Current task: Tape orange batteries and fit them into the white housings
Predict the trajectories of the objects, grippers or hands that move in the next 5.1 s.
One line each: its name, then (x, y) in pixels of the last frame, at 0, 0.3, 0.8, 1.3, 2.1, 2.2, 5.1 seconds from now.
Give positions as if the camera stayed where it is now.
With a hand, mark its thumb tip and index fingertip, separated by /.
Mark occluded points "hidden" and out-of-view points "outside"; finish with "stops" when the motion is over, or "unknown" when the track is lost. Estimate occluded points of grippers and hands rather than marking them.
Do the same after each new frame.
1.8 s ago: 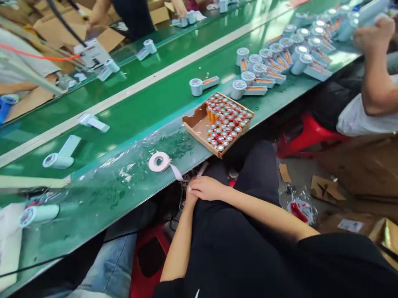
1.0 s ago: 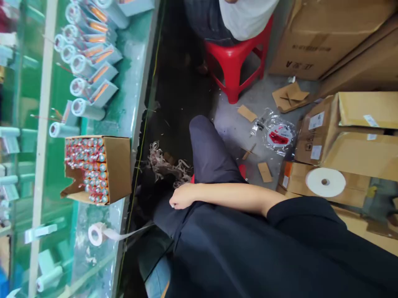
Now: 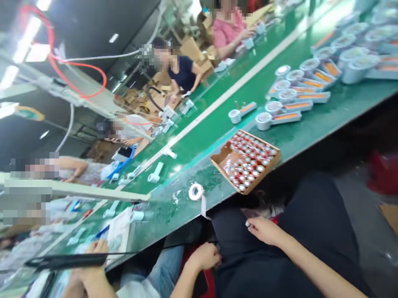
white tape roll: (196, 192) (196, 192) (191, 196) (192, 197) (193, 198) (195, 198) (185, 193)
white fan housing: (169, 153) (169, 153) (169, 153) (169, 153) (169, 153) (169, 153) (219, 139)
orange battery: hidden hidden hidden (233, 154) (202, 180) (200, 194) hidden
left hand: (219, 246)/(214, 254) (191, 211)/(193, 202) (190, 204)/(193, 197) unknown
right hand: (251, 228)/(251, 232) (240, 221)/(244, 229) (196, 220)/(201, 221) (229, 154)/(228, 150) (197, 178)/(199, 166) (201, 190)/(200, 181) unknown

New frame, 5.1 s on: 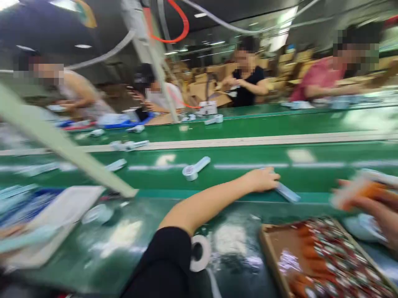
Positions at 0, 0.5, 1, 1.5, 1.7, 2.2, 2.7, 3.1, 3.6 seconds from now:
white fan housing: (283, 190) (288, 180) (292, 175) (307, 167) stops
orange battery: hidden (294, 175) (302, 167) (311, 156) stops
orange battery: hidden hidden hidden hidden (277, 219) (283, 223) (280, 221) (283, 209) (295, 224)
left hand: (250, 188)/(256, 189) (284, 176)/(279, 173) (294, 168)/(286, 161) (303, 205)/(310, 191) (310, 249)/(319, 239) (302, 260)/(303, 271) (341, 243)/(332, 243) (359, 237)/(335, 206) (344, 263)/(336, 252)

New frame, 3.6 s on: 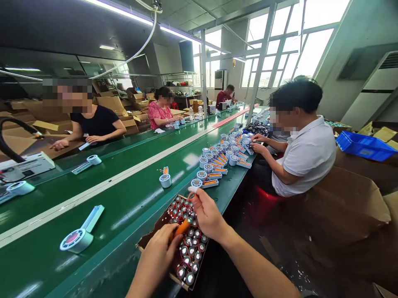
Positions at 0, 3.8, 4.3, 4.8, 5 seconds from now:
white tape roll: hidden hidden (150, 263) (155, 235) (156, 228)
orange battery: (181, 229) (178, 244) (182, 233) (176, 226) (179, 220)

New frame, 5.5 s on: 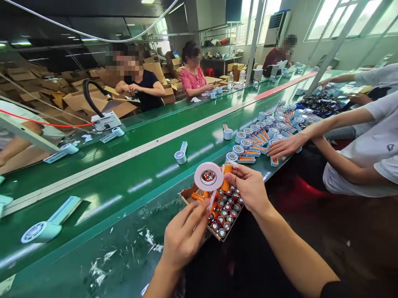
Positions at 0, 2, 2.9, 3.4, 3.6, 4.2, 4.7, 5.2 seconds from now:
white tape roll: (209, 176) hidden hidden hidden hidden hidden (149, 222) (149, 222)
white fan housing: (181, 153) (192, 153) (205, 156) (197, 150) (200, 146) (202, 143) stops
white fan housing with battery: hidden (268, 147) (268, 147) (268, 147) (268, 147) (269, 145) (292, 185) (252, 180)
orange battery: (226, 176) (219, 144) (204, 150) (206, 145) (206, 142) (211, 151) stops
left hand: (203, 223)/(210, 216) (185, 154)/(193, 152) (201, 149)/(198, 148) (203, 141)/(199, 141) (202, 137)/(200, 138) (228, 140)/(228, 132) (293, 192)/(311, 167) (211, 205)/(215, 185)
right hand: (222, 178)/(222, 166) (217, 141)/(215, 132) (202, 153)/(204, 151) (200, 152)/(202, 151) (210, 142)/(208, 141) (267, 148)/(270, 151) (298, 198)/(288, 195) (264, 189)/(255, 190)

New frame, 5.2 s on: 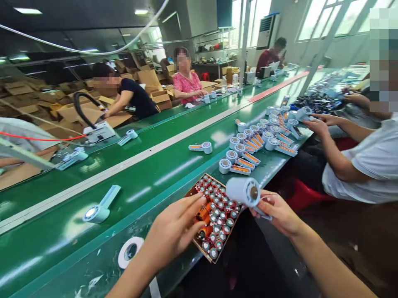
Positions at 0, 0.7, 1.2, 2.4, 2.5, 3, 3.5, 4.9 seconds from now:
white tape roll: (131, 252) (126, 261) outside (182, 275) (184, 278) (179, 255) (186, 240) outside
white fan housing with battery: (247, 195) (212, 149) stops
white fan housing: (101, 207) (101, 207) (101, 207) (101, 207) (101, 207) (101, 207) (101, 207) (159, 196)
orange battery: hidden hidden hidden (184, 280) (179, 293) (186, 258) (193, 238) (186, 181)
left hand: (201, 227)/(205, 205) (133, 276)/(138, 262) outside outside/(181, 287) outside/(181, 288) (167, 292)/(180, 269) (183, 265)/(191, 250) (163, 195)/(161, 195)
right hand: (258, 207)/(250, 206) (179, 179)/(180, 171) outside (206, 269)/(191, 285) (203, 286)/outside (191, 264)/(189, 234) (198, 236)/(196, 216) (189, 185)/(191, 173)

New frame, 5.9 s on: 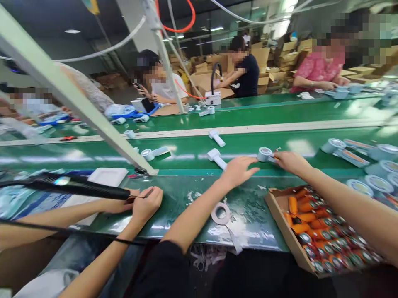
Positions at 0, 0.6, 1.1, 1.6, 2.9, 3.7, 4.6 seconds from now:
white tape roll: (221, 214) (227, 219) (215, 203) (265, 226) (227, 207) stops
white fan housing: (269, 156) (292, 153) stops
white fan housing: (217, 158) (217, 158) (217, 158) (217, 158) (242, 153) (259, 156) (260, 151)
orange battery: (278, 156) (302, 156) stops
orange battery: hidden hidden hidden (321, 210) (369, 216) (266, 153) (263, 152)
left hand: (260, 173)/(255, 166) (224, 225)/(225, 218) (214, 212)/(221, 212) (257, 232)/(267, 230) (241, 156)/(244, 152) (254, 157)/(252, 156) (261, 147)/(255, 146)
right hand: (276, 162)/(273, 162) (247, 251)/(251, 239) (286, 230)/(285, 228) (319, 210)/(309, 200) (378, 212)/(378, 196) (264, 152)/(262, 149) (267, 156)/(263, 153)

